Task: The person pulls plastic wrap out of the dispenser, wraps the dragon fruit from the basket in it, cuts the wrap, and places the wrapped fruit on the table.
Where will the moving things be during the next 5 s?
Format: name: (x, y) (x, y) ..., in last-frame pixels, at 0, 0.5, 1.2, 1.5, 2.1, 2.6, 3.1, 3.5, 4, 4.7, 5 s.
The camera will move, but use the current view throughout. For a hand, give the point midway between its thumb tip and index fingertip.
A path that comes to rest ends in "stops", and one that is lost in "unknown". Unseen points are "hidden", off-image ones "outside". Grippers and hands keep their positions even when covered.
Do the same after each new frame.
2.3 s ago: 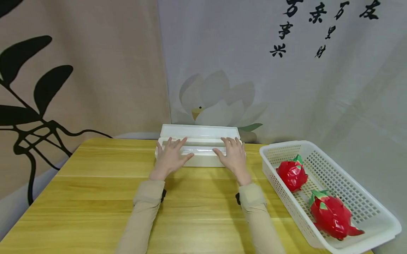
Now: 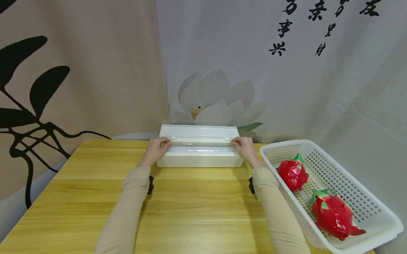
clear plastic wrap sheet: (200, 146) (200, 144) (200, 142) (202, 140) (202, 138) (202, 135) (202, 132) (202, 130) (202, 128) (203, 124) (202, 123)
left hand: (168, 143) (167, 138) (167, 132) (167, 129) (166, 125) (166, 120) (165, 115) (164, 111) (163, 106) (161, 100) (160, 96)
right hand: (227, 142) (227, 138) (230, 133) (231, 132) (232, 128) (233, 124) (235, 120) (236, 116) (237, 111) (238, 104) (239, 101)

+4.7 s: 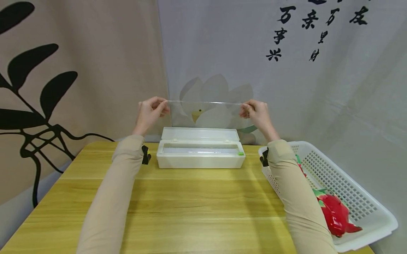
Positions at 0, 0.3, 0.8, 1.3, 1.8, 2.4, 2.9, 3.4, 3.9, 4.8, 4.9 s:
clear plastic wrap sheet: (203, 126) (203, 124) (203, 121) (204, 119) (205, 116) (205, 113) (205, 109) (205, 106) (206, 107) (209, 150) (209, 156)
left hand: (164, 103) (164, 99) (162, 95) (161, 90) (160, 85) (158, 78) (157, 72) (155, 67) (155, 68) (145, 149) (144, 162)
right hand: (237, 106) (238, 103) (240, 99) (242, 94) (245, 89) (247, 81) (250, 76) (252, 71) (257, 71) (276, 155) (277, 168)

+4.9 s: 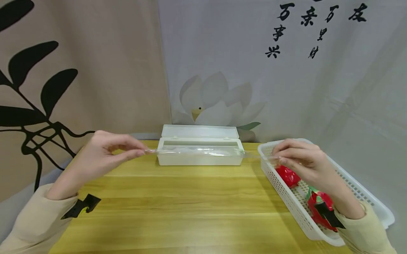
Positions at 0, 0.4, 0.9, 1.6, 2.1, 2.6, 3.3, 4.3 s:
clear plastic wrap sheet: (205, 150) (204, 177) (203, 193) (201, 200) stops
left hand: (142, 155) (140, 200) (145, 238) (151, 251) outside outside (157, 253) (161, 246)
right hand: (271, 162) (267, 204) (259, 231) (248, 243) (245, 245) (248, 244) (250, 246) outside

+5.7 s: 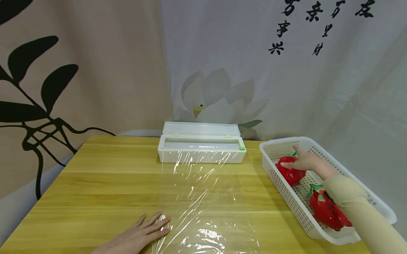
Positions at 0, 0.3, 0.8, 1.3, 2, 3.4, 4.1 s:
red dragon fruit with green tips: (291, 170) (291, 169) (291, 168) (295, 165) (296, 151) (229, 171) (205, 196)
right hand: (284, 155) (281, 161) (279, 161) (286, 158) (289, 146) (220, 173) (199, 203)

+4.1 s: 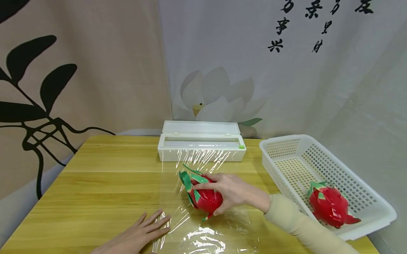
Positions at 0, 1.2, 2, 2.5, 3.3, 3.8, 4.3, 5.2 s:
clear plastic wrap sheet: (203, 200) (203, 200) (203, 200) (202, 200) (202, 188) (201, 185) (202, 184) (202, 181)
left hand: (163, 241) (164, 242) (162, 252) (163, 248) (164, 216) (167, 193) (182, 176) (194, 182)
right hand: (199, 201) (211, 204) (241, 246) (240, 240) (234, 200) (224, 188) (222, 187) (218, 189)

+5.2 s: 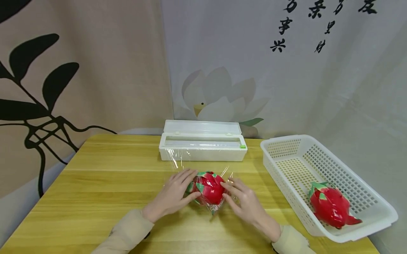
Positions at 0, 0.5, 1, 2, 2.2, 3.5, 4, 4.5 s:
clear plastic wrap sheet: (203, 181) (203, 178) (203, 176) (203, 167) stops
red dragon fruit with green tips: (207, 188) (207, 183) (207, 181) (209, 170) stops
left hand: (196, 181) (199, 179) (196, 182) (200, 167) (200, 164) (197, 154) (203, 149) (221, 144)
right hand: (219, 189) (219, 184) (216, 186) (217, 170) (216, 165) (230, 153) (236, 146) (236, 146)

